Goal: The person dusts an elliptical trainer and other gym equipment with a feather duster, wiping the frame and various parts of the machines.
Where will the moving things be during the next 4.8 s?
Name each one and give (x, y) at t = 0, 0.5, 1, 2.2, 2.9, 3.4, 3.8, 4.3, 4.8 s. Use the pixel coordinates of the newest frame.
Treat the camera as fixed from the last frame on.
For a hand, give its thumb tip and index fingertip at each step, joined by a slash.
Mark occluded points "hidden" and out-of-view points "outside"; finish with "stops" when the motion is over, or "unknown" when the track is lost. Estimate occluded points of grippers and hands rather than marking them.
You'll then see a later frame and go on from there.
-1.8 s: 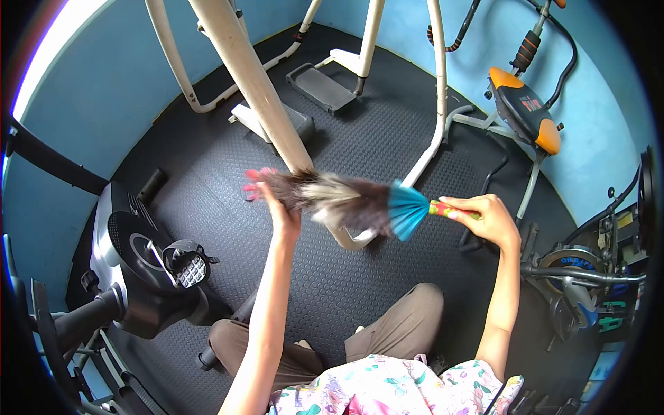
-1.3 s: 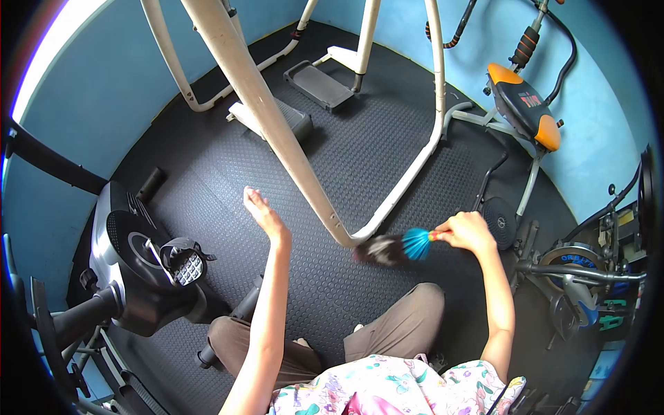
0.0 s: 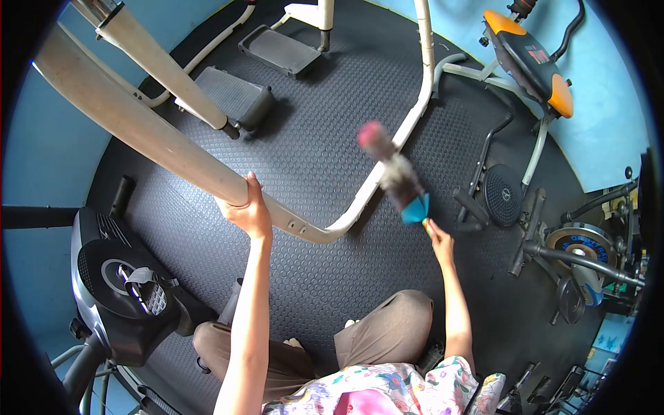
feather duster with blue collar: (400, 182) (410, 154) (369, 212) (350, 244) (329, 248) (306, 240) (276, 152) (195, 68) (203, 72)
left hand: (251, 174)/(239, 180) (251, 174)/(237, 179) (250, 175)/(236, 179) (252, 177)/(235, 178) (196, 158)/(151, 154) (153, 118)/(112, 131) (166, 122)/(120, 128) (127, 48)/(109, 46) (132, 50)/(107, 51)
right hand: (430, 230)/(432, 220) (428, 199)/(429, 192) (399, 266)/(402, 254) (396, 281)/(392, 272) (399, 283)/(394, 265) (382, 292)/(374, 272) (393, 205)/(377, 197) (259, 77)/(255, 85) (263, 79)/(261, 88)

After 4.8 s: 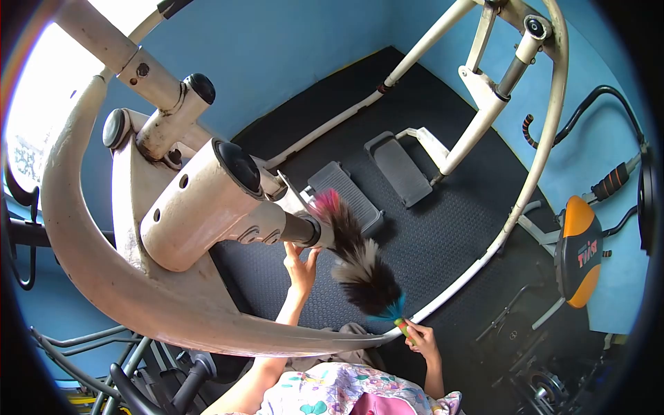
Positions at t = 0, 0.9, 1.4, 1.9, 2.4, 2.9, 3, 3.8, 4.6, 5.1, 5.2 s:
feather duster with blue collar: (367, 275) (363, 240) (360, 247) (314, 205) (338, 217) (401, 242) (345, 266) (400, 281) (317, 285) (378, 308) (410, 325)
left hand: (317, 247)/(287, 230) (315, 248)/(286, 227) (315, 251)/(282, 225) (315, 249)/(285, 227) (314, 248)/(282, 226) (309, 250)/(273, 224) (312, 250)/(273, 221) (313, 249)/(277, 218) (304, 247)/(279, 221) (305, 247)/(287, 226) (307, 249)/(279, 221)
right hand: (408, 329)/(403, 321) (423, 290)/(417, 279) (444, 287)/(439, 269) (377, 220)/(374, 198) (423, 237)/(424, 218) (467, 305)/(465, 291) (408, 302)/(406, 291) (448, 341)/(447, 332) (384, 341)/(381, 326) (455, 374)/(450, 363) (476, 386)/(473, 375)

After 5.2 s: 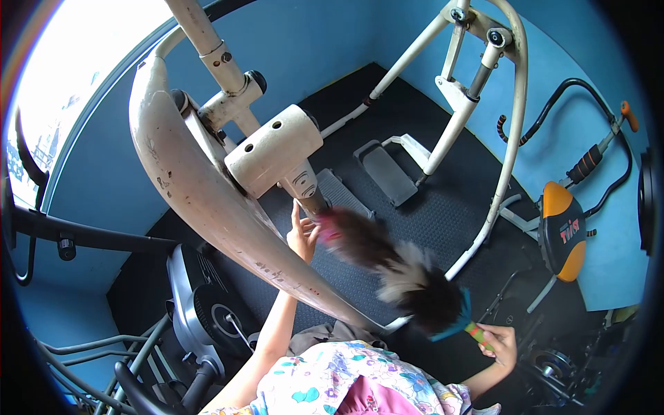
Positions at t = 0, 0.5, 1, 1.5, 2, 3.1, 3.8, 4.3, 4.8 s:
feather duster with blue collar: (415, 286) (427, 295) (365, 278) (357, 273) (339, 256) (344, 260) (366, 221) (333, 198) (329, 204)
left hand: (319, 228)/(296, 203) (320, 227)/(297, 205) (321, 230)/(308, 209) (311, 237)/(304, 221) (293, 227)/(305, 220) (317, 235)/(314, 225) (326, 231)/(302, 217) stops
right hand: (485, 333)/(479, 325) (495, 334)/(492, 325) (444, 316)/(438, 310) (415, 314)/(412, 306) (385, 314)/(387, 304) (380, 290)/(385, 288) (406, 241)/(408, 237) (377, 211)/(380, 206) (366, 230)/(369, 229)

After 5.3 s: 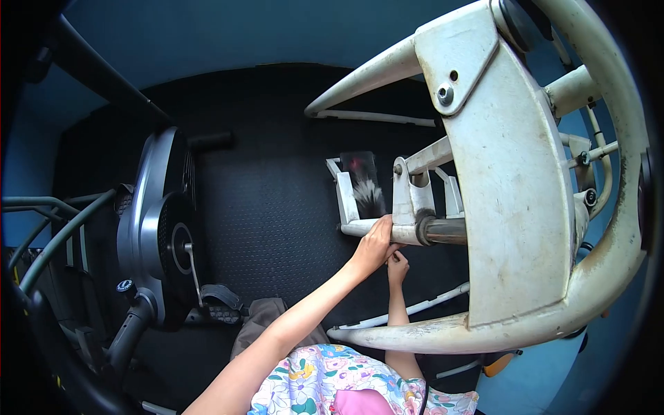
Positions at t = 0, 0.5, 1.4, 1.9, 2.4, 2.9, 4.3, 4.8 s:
feather duster with blue collar: (373, 207) (375, 278) (379, 229) (389, 196) (375, 225) (389, 249) (454, 263) (438, 256)
left hand: (399, 244)/(391, 215) (397, 246)/(397, 223) (414, 233)/(410, 223) (413, 232)/(409, 221) (413, 234)/(406, 220) (410, 233)/(409, 223) (401, 337)/(380, 316) (384, 324)/(376, 321)
right hand: (387, 253)/(391, 250) (391, 300)/(392, 298) (384, 272)/(385, 270) (384, 234)/(384, 233) (381, 267)/(383, 265) (379, 291)/(379, 290) (454, 294)/(457, 289) (437, 291)/(439, 286)

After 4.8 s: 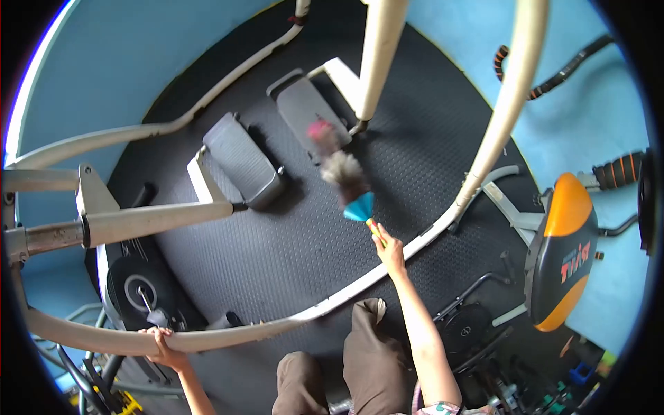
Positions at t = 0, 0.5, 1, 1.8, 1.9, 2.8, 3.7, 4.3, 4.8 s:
feather duster with blue collar: (348, 182) (330, 157) (318, 120) (318, 87) (331, 105) (389, 156) (417, 126) (385, 117) (353, 118)
left hand: (156, 330)/(145, 326) (161, 341)/(146, 337) (160, 298)/(149, 294) (183, 257)/(173, 248) (190, 251)/(180, 240) (386, 66)/(369, 44) (357, 14)/(360, 9) (329, 22)/(353, 26) (356, 85)/(361, 76)
right hand: (374, 236)/(379, 224) (364, 209)/(368, 198) (336, 166)/(341, 155) (323, 139)/(314, 148) (337, 168)/(330, 173) (407, 223)/(398, 234) (450, 198)/(441, 213) (418, 208)/(416, 221) (359, 172)/(350, 185)

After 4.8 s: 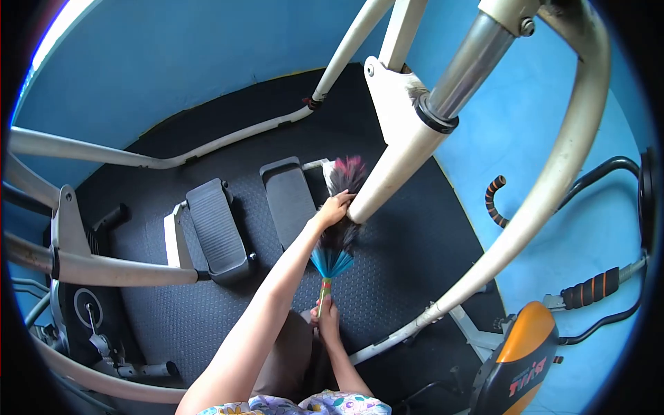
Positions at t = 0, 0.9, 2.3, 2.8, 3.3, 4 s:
feather duster with blue collar: (335, 239) (397, 253) (379, 273) (404, 265) (580, 203) hidden
left hand: (347, 202)/(355, 193) (372, 215)/(364, 188) (442, 163)/(424, 92) (459, 125)/(441, 71) (505, 17)/(470, 3) unknown
right hand: (328, 293)/(316, 301) (397, 305)/(386, 316) (373, 341)/(360, 346) (382, 384)/(356, 390) unknown

